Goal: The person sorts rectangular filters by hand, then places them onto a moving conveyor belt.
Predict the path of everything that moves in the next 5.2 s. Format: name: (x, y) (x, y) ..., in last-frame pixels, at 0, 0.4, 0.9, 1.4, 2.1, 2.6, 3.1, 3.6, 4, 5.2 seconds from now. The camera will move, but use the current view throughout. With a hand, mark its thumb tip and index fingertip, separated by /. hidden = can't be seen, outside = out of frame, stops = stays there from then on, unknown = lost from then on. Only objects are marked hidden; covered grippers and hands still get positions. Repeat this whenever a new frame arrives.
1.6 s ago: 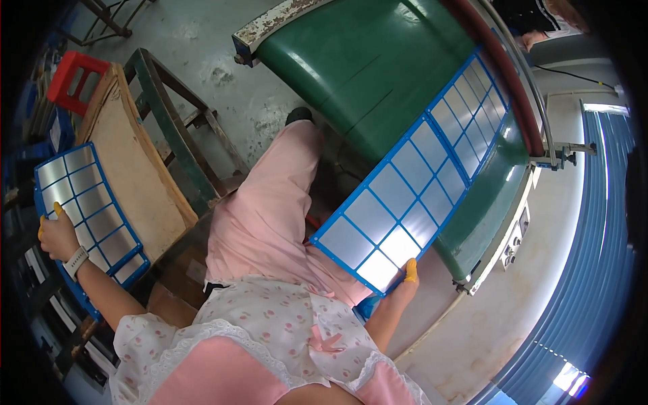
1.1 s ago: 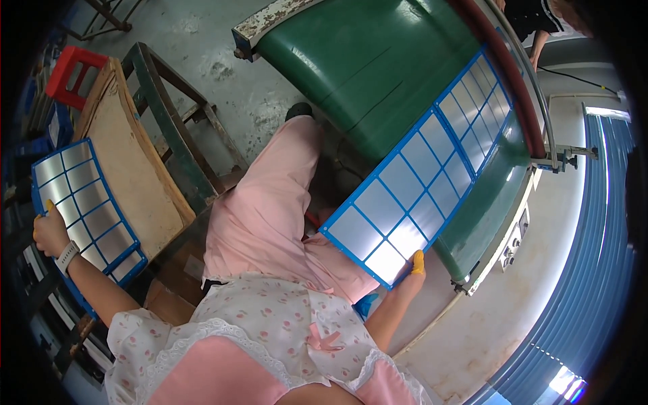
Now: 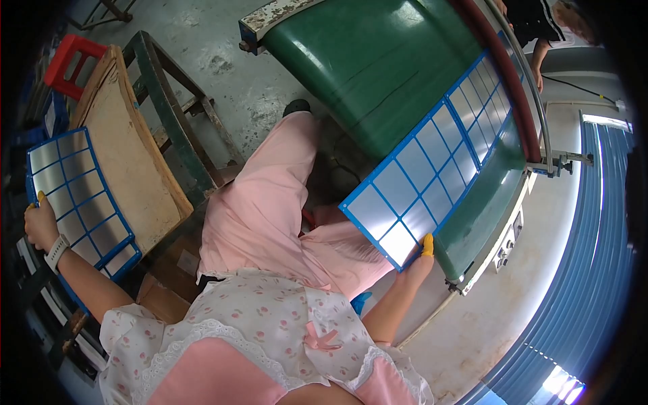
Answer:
blue-gridded silver filter panel: (418, 190) (419, 183) (423, 177) (425, 172) (452, 130) stops
blue-gridded silver filter panel: (78, 206) (78, 206) (78, 196) (62, 186) (301, 154) (367, 256) (346, 242) (351, 235) (356, 231) (373, 223)
left hand: (40, 193)/(31, 209) (37, 202)/(29, 209) (39, 204)/(38, 195) (23, 190)/(24, 181) (189, 140)/(208, 132) (341, 231)/(330, 235) (317, 211)/(311, 221) (323, 202)/(319, 215) (329, 197)/(319, 211) (344, 186)/(340, 195)
right hand: (431, 238)/(425, 232) (419, 251)/(411, 247) (408, 245)/(400, 257) (409, 240)/(399, 247) (405, 260)/(380, 251) (403, 285)/(399, 278) (381, 266)/(380, 260) (388, 258)/(384, 252) (394, 254)/(390, 246) (377, 280)/(368, 279)

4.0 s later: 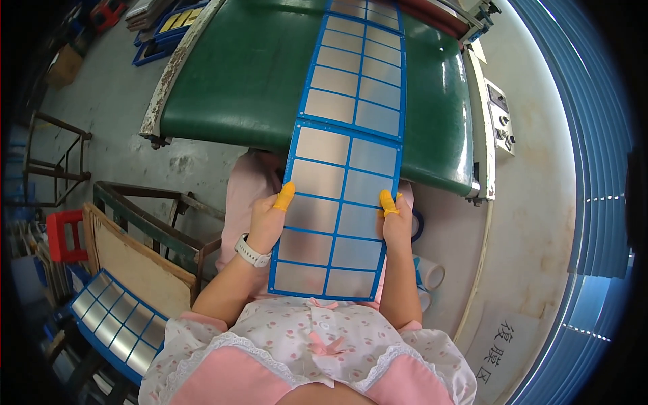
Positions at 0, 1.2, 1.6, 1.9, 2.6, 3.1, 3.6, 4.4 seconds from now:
blue-gridded silver filter panel: (339, 206) (319, 186) (340, 184) (340, 180) (345, 168) (345, 160) (347, 150) (343, 138)
blue-gridded silver filter panel: (116, 319) (116, 319) (116, 319) (124, 320) (131, 325) (134, 328) (134, 329) (126, 323)
left hand: (289, 192)/(291, 210) (295, 173)/(299, 184) (127, 234)/(122, 227) (100, 312)/(94, 320) (105, 328)/(103, 344) (104, 332)/(103, 347) (101, 336)/(100, 349) (90, 328)/(90, 335)
right hand: (395, 202)/(386, 198) (399, 239)/(389, 244) (403, 234)/(396, 242) (405, 227)/(398, 231) (408, 212)/(399, 214) (406, 199)/(400, 204) (407, 190)/(400, 194) (405, 180)/(397, 181)

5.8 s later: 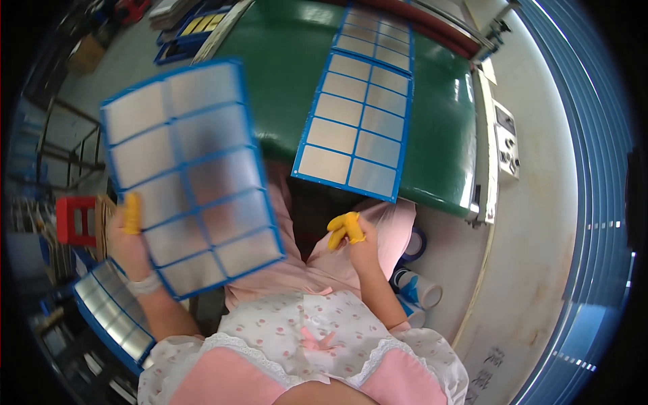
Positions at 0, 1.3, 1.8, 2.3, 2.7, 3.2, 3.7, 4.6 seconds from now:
blue-gridded silver filter panel: (189, 177) (329, 239) (333, 227) (332, 219) (312, 218) (331, 230) (329, 227) (350, 190)
blue-gridded silver filter panel: (114, 307) (114, 307) (114, 307) (114, 307) (114, 307) (118, 331) (115, 327) (114, 300)
left hand: (130, 204)/(136, 199) (294, 223)/(297, 231) (293, 215)/(296, 225) (301, 206)/(306, 216) (288, 196)/(292, 204) (111, 323)/(106, 335) (108, 323)/(107, 334) (91, 304)/(83, 309)
right hand: (352, 215)/(337, 225) (383, 232)/(380, 221) (384, 220)/(379, 212) (398, 240)/(389, 236) (387, 265)/(381, 264) (376, 248)/(368, 251) (381, 243)/(371, 251) (380, 246)/(371, 246)

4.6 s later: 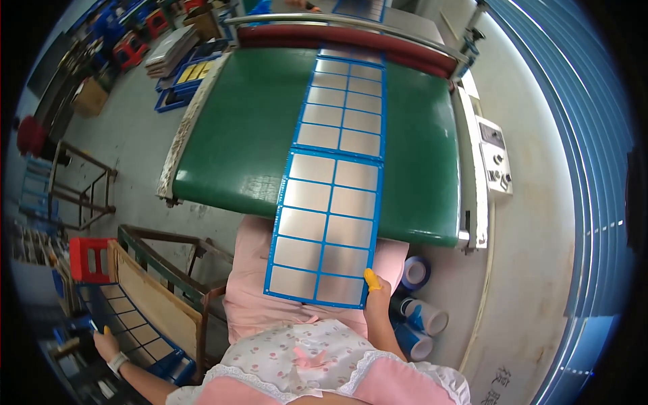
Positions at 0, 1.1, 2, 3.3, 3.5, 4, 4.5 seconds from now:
blue-gridded silver filter panel: (327, 225) hidden (276, 230) stops
blue-gridded silver filter panel: (127, 324) (336, 239) (323, 293) (315, 301) (314, 300) (319, 292) (322, 281)
left hand: (105, 327)/(97, 330) (276, 251)/(278, 242) (284, 275)/(292, 279) (277, 290)/(283, 285) (276, 289)/(283, 286) (282, 279)/(288, 277) (283, 268)/(290, 265)
right hand: (370, 274)/(361, 275) (405, 262)/(393, 250) (368, 305)/(366, 293) (360, 310)/(353, 304) (362, 309)/(354, 303) (367, 300)/(358, 296) (364, 295)/(359, 287)

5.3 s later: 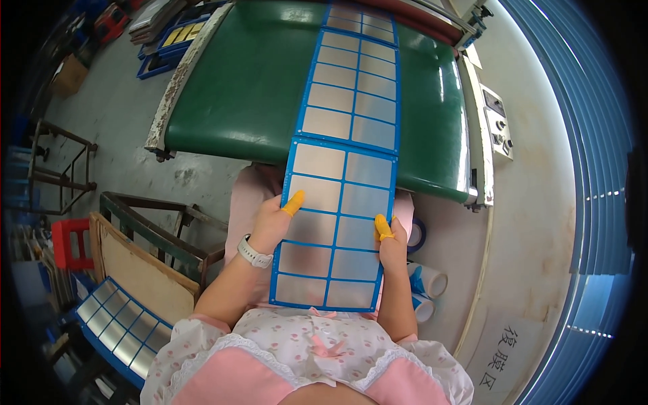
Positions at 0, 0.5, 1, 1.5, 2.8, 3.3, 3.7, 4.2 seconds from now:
blue-gridded silver filter panel: (337, 219) (342, 209) (338, 202) (339, 194) (350, 161) stops
blue-gridded silver filter panel: (123, 326) (123, 326) (123, 326) (123, 326) (131, 323) (124, 326) (112, 312) (178, 166)
left hand: (296, 204)/(304, 199) (301, 196)/(307, 193) (299, 192)/(306, 192) (291, 226)/(297, 227) (104, 322)/(105, 334) (99, 331)/(100, 343) (87, 318)/(82, 319) (107, 215)/(110, 201)
right hand: (383, 231)/(379, 220) (388, 218)/(383, 209) (387, 211)/(380, 201) (388, 199)/(380, 200) (347, 246)/(347, 246) (341, 232)/(341, 232) (339, 249)/(340, 249) (367, 250)/(353, 247)

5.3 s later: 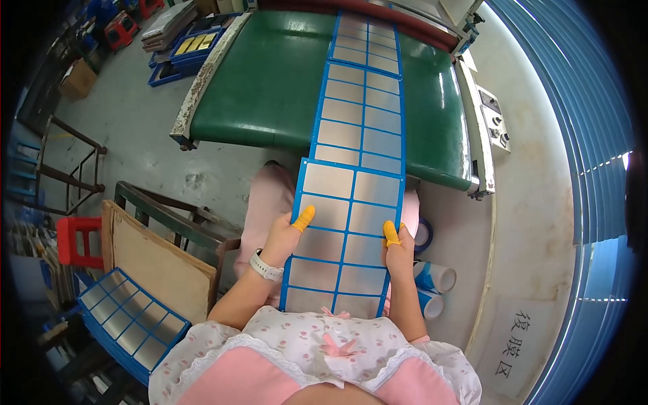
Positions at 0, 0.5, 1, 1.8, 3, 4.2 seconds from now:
blue-gridded silver filter panel: (362, 114) (362, 114) (363, 108) (358, 93) stops
blue-gridded silver filter panel: (345, 237) (344, 239) (299, 227) (304, 221) (347, 199) (350, 181)
left hand: (307, 221)/(314, 216) (308, 221)/(313, 219) (238, 213)/(246, 218) (235, 208)/(243, 215) (310, 183)/(317, 181) (293, 164)/(300, 181)
right hand: (392, 237)/(388, 230) (395, 235)/(389, 233) (367, 175)/(357, 168) (355, 193)/(348, 188) (398, 188)/(393, 180) (384, 229)/(375, 238)

